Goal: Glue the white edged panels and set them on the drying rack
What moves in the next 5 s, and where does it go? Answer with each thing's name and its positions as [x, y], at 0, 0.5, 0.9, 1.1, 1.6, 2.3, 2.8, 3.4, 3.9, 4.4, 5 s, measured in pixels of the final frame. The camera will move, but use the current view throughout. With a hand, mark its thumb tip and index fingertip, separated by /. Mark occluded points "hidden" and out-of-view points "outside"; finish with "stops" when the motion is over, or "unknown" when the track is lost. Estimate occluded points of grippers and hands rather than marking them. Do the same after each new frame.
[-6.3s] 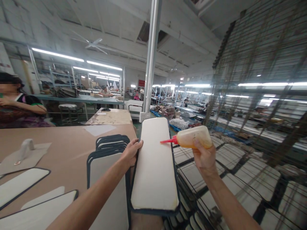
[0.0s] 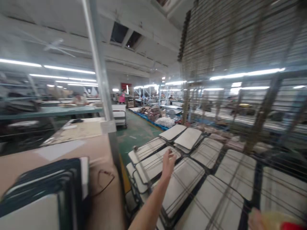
glue squeeze bottle with red nozzle: hidden hidden hidden [140, 198] [123, 216] [137, 213] outside outside outside outside outside
white panel with dark edging: [31, 216] [31, 216] [31, 216] [31, 216] outside hidden hidden hidden hidden hidden outside
left hand: [173, 155]/[170, 150] [46, 218]/[33, 204] outside outside outside outside unknown

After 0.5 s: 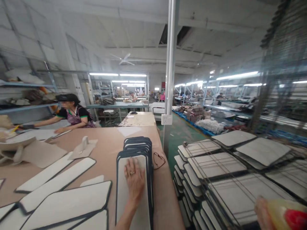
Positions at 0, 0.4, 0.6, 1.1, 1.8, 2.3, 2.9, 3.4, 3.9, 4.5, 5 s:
glue squeeze bottle with red nozzle: hidden hidden [218, 183] [209, 188] [260, 185] [263, 198] [279, 216] [279, 227] outside [285, 227] [264, 204]
white panel with dark edging: [132, 193] [132, 193] [132, 193] [133, 191] [122, 222] [116, 229] [103, 229] outside [109, 221] [128, 205] [143, 206]
left hand: [142, 167]/[138, 156] [133, 212]/[139, 197] [128, 189]/[114, 180] [125, 183]/[114, 180] [154, 199]/[159, 208] [151, 210]/[162, 220] [144, 195]/[151, 200] [147, 185]/[151, 195] [144, 176]/[148, 182] [145, 165]/[150, 162] [150, 165]/[151, 163]

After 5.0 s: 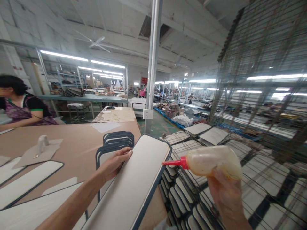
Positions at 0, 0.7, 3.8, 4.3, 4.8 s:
glue squeeze bottle with red nozzle: [212, 162] [198, 164] [185, 177] [172, 168] [162, 175]
white panel with dark edging: [132, 187] [131, 194] [136, 136] [142, 158] [139, 172]
left hand: [137, 153]/[136, 152] [133, 155]/[130, 157] [123, 137]/[128, 133] [126, 173]/[128, 166] unknown
right hand: [212, 164]/[222, 150] [199, 166]/[203, 151] [194, 174]/[186, 169] [180, 166]/[174, 162] [171, 173]/[166, 168]

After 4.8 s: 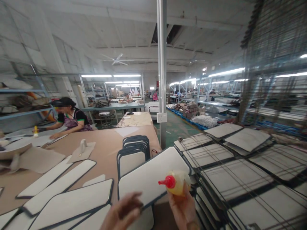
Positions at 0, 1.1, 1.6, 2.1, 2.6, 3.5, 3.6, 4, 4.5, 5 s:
glue squeeze bottle with red nozzle: [177, 183] [223, 159] [207, 151] [214, 157] [219, 160] [214, 170] [213, 171] [213, 177] [211, 187] [215, 197]
white panel with dark edging: [153, 177] [130, 186] [118, 193] [122, 189] [125, 185] [138, 181] [139, 181] [141, 179] [143, 177] [145, 168]
right hand: [186, 182]/[182, 176] [229, 158]/[227, 147] [211, 153]/[209, 136] [218, 160]/[215, 141] [222, 162]/[224, 142] [213, 170]/[224, 159] [212, 172]/[224, 160] [210, 179]/[224, 162] [207, 189]/[224, 165] [213, 205]/[220, 179]

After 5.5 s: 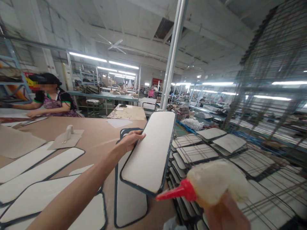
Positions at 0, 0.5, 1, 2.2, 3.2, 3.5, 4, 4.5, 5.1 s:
glue squeeze bottle with red nozzle: [216, 183] [215, 157] [208, 175] [244, 157] [278, 155] [273, 152] [267, 167] [258, 152] [212, 156]
white panel with dark edging: [151, 151] [150, 159] [149, 156] [154, 164] [149, 168] [150, 171] [151, 170] [152, 178] [157, 172]
left hand: [149, 137]/[149, 135] [149, 141]/[150, 138] [148, 139]/[149, 137] [142, 156]/[148, 146] [131, 162]/[138, 152] [130, 163]/[139, 156] [131, 164]/[140, 156] [130, 165]/[139, 155] [152, 158]/[155, 150]
right hand: [221, 184]/[219, 168] [216, 158]/[224, 150] [210, 178]/[212, 166] [246, 158]/[255, 147] [291, 160]/[285, 142] [280, 159]/[277, 138] [282, 168]/[268, 144] [270, 159]/[260, 134] [214, 157]/[222, 149]

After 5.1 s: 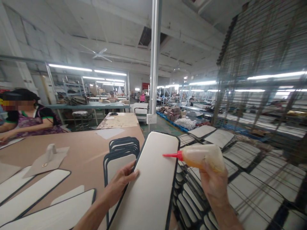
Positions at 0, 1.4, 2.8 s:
glue squeeze bottle with red nozzle: [201, 157] [180, 177] hidden
white panel with dark edging: [148, 184] [145, 177] [150, 174]
left hand: [141, 170]/[145, 160] [139, 164]/[142, 150] [147, 163]/[150, 151]
right hand: [202, 159]/[210, 148] [185, 169]/[189, 155] unknown

